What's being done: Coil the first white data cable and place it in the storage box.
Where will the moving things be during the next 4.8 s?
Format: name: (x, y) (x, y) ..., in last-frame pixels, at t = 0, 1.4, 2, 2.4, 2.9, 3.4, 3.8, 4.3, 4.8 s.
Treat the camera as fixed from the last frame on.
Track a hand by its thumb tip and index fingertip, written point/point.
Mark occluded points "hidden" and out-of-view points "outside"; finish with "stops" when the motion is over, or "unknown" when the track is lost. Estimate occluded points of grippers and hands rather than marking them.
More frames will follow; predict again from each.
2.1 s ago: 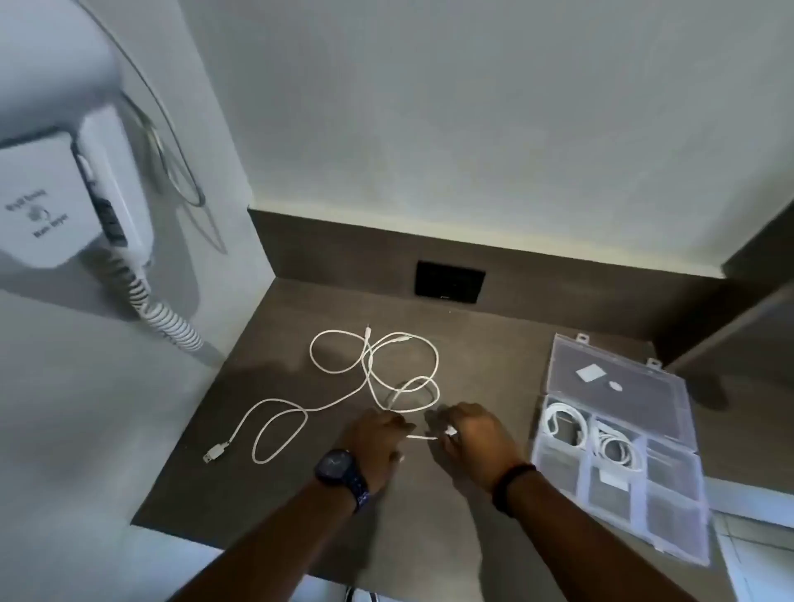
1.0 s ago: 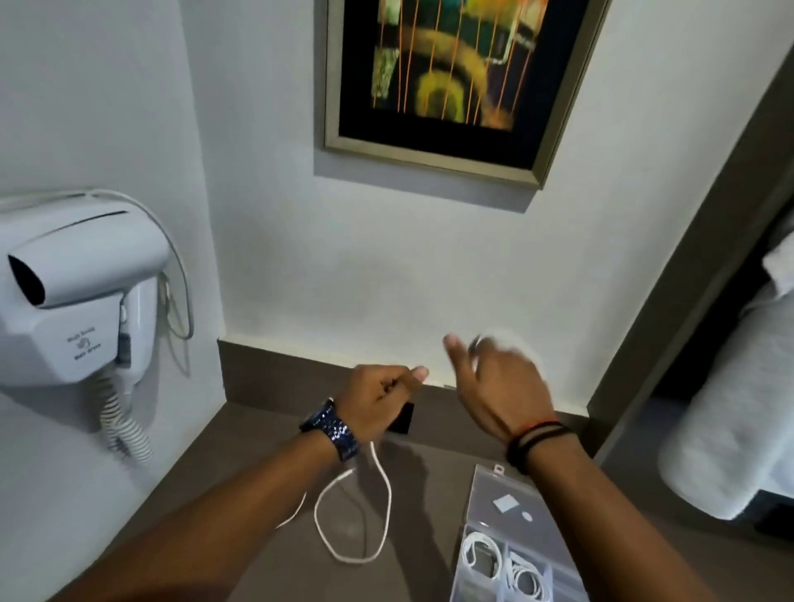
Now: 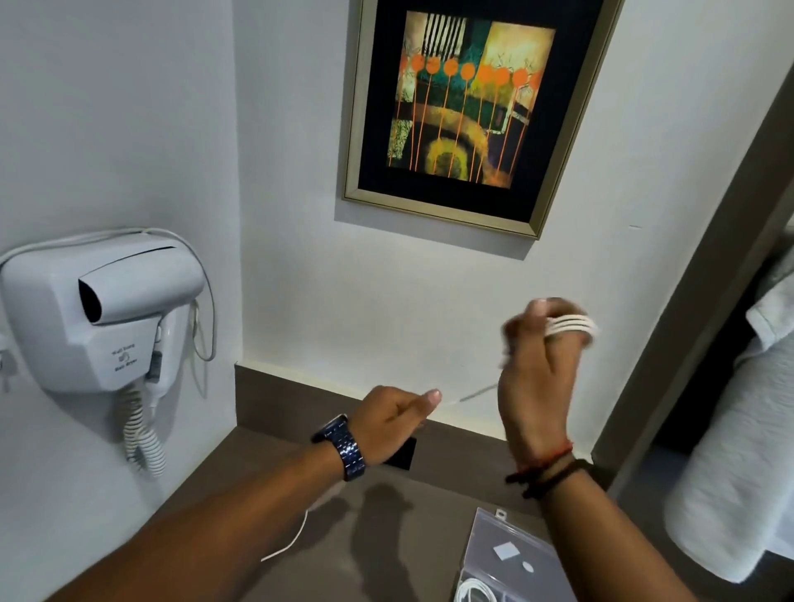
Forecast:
white data cable: (564, 328) (450, 381) (477, 388) (478, 409) (480, 415) (480, 428) (482, 458) (483, 550) outside
left hand: (441, 392)/(397, 431) (442, 384)/(462, 368) (466, 391)/(473, 386) (469, 398)/(480, 404) (474, 408)/(478, 409) (442, 420)/(450, 409) (453, 446)/(463, 441) (461, 531)/(466, 539) outside
right hand: (535, 301)/(524, 318) (457, 346)/(493, 394) (484, 359)/(517, 405) (478, 364)/(507, 424) (485, 388)/(469, 401) (494, 400)/(485, 410) (495, 427)/(481, 437) (498, 544)/(494, 538) outside

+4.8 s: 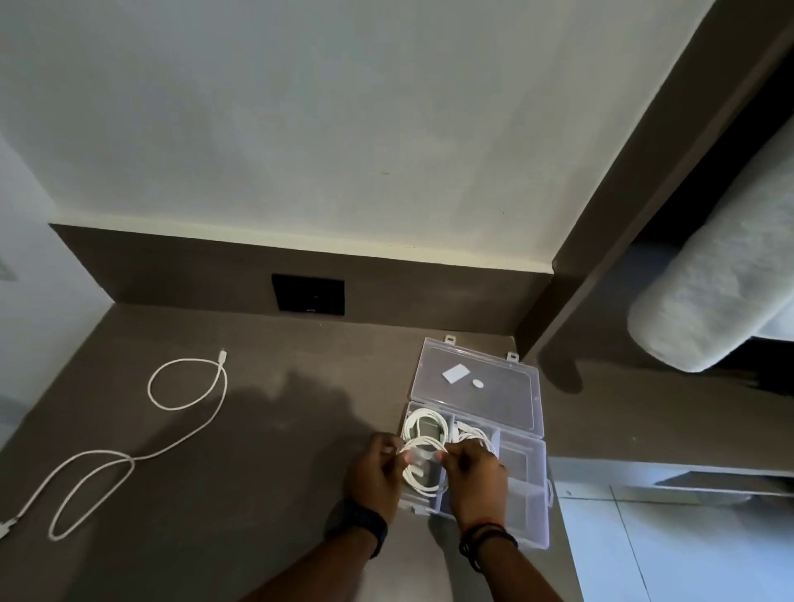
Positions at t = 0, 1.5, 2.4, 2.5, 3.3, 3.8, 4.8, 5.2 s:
white data cable: (424, 465) (408, 484) (409, 496) (411, 497) (411, 489) (407, 494) (406, 491) (401, 492)
left hand: (412, 449)/(404, 449) (404, 485)/(399, 470) (413, 509)/(399, 490) (408, 493)/(403, 475) (392, 497)/(401, 472) (392, 499)/(406, 463) (394, 486)/(401, 466) (390, 497)/(395, 481)
right hand: (441, 452)/(443, 461) (431, 504)/(425, 476) (418, 508)/(426, 499) (425, 519)/(423, 490) (426, 561)/(422, 530) (422, 491)/(422, 491) (417, 506)/(422, 490) (414, 493)/(416, 488)

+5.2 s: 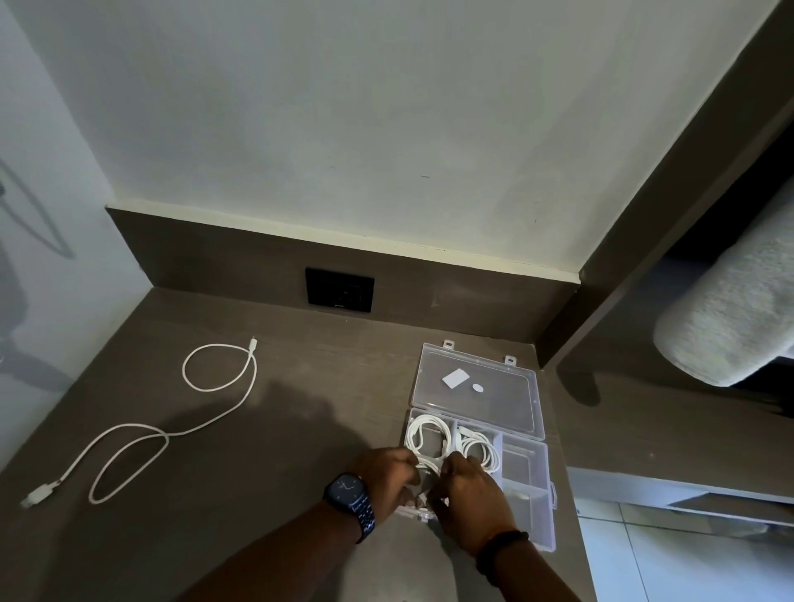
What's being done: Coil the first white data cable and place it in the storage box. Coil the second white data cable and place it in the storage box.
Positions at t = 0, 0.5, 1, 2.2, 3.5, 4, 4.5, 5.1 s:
white data cable: (174, 428) (174, 428) (183, 396) (102, 251) (377, 235) (530, 52) (334, 201) (455, 227)
left hand: (411, 490)/(415, 476) (298, 429)/(288, 416) (216, 406)/(218, 405) (206, 119)/(212, 182) (339, 168)/(281, 236) (344, 207)/(310, 281) (264, 94)/(263, 200) (363, 251)/(353, 265)
right hand: (435, 487)/(436, 483) (384, 441)/(388, 436) (255, 406)/(258, 365) (276, 137)/(286, 215) (383, 194)/(420, 266) (474, 18)/(462, 1) (283, 86)/(336, 244) (346, 209)/(390, 297)

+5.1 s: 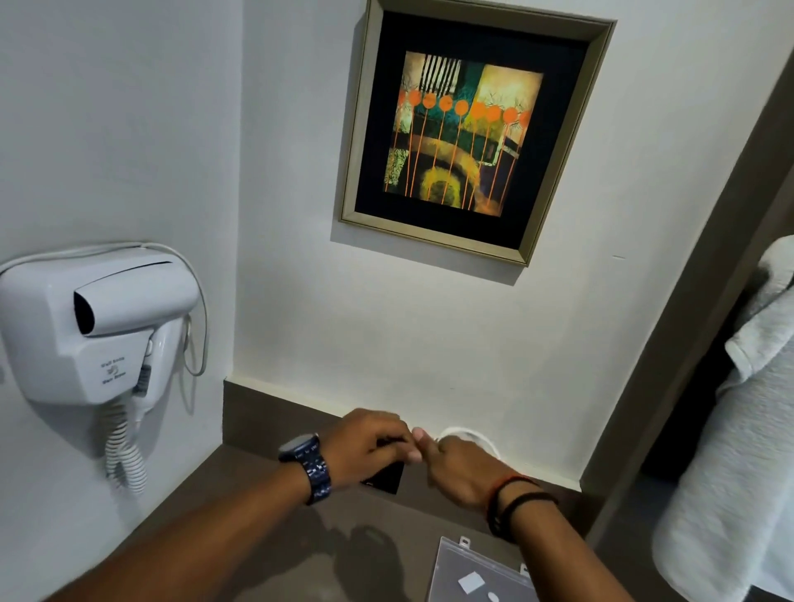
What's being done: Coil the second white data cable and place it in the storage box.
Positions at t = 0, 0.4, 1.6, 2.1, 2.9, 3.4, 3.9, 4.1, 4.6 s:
white data cable: (469, 441) (466, 419) (460, 453) (471, 466) (453, 463) (454, 490) (474, 522) (488, 578) outside
left hand: (419, 446)/(411, 454) (401, 413)/(398, 415) (437, 438)/(446, 418) (448, 464)/(440, 430) (438, 459)/(415, 444) (457, 498)/(428, 475) (459, 525)/(461, 500) (465, 586)/(467, 559) outside
right hand: (412, 422)/(429, 477) (420, 394)/(433, 442) (453, 392)/(479, 450) (467, 410)/(486, 467) (476, 440)/(453, 454) (467, 474)/(465, 476) (495, 510)/(473, 508) (511, 571)/(498, 575) outside

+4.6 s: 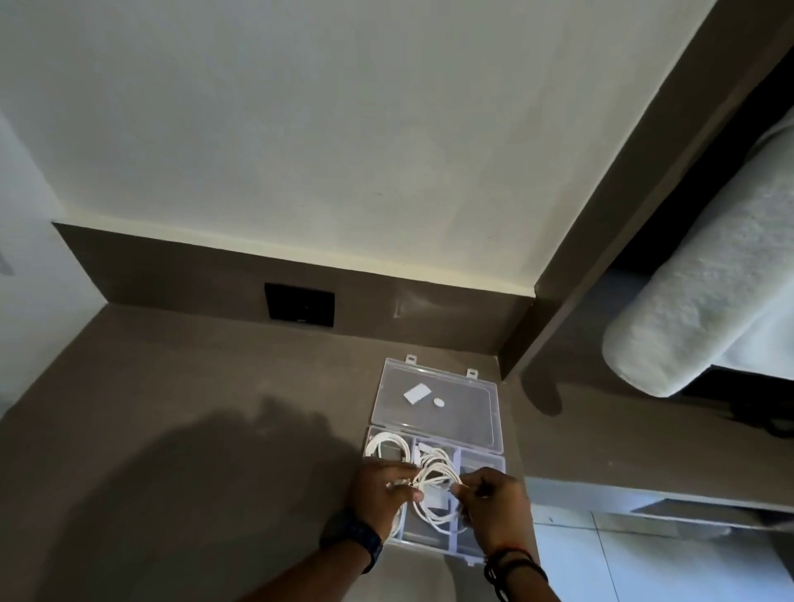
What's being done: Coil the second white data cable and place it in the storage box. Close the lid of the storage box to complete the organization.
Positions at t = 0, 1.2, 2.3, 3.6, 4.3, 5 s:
white data cable: (437, 494) (432, 518) (440, 524) (423, 531) (425, 460) (425, 460)
clear plastic storage box with hinged lid: (437, 457) (437, 457) (437, 457) (437, 457) (428, 456) (416, 440)
left hand: (418, 503)/(425, 480) (411, 492)/(407, 489) (433, 513)/(427, 516) (405, 504)/(411, 506) (397, 394)/(372, 388) (366, 508)/(381, 443)
right hand: (453, 492)/(457, 494) (439, 567)/(440, 532) (456, 506)/(448, 520) (430, 518)/(433, 507) (476, 424)/(497, 419) (468, 495)/(456, 439)

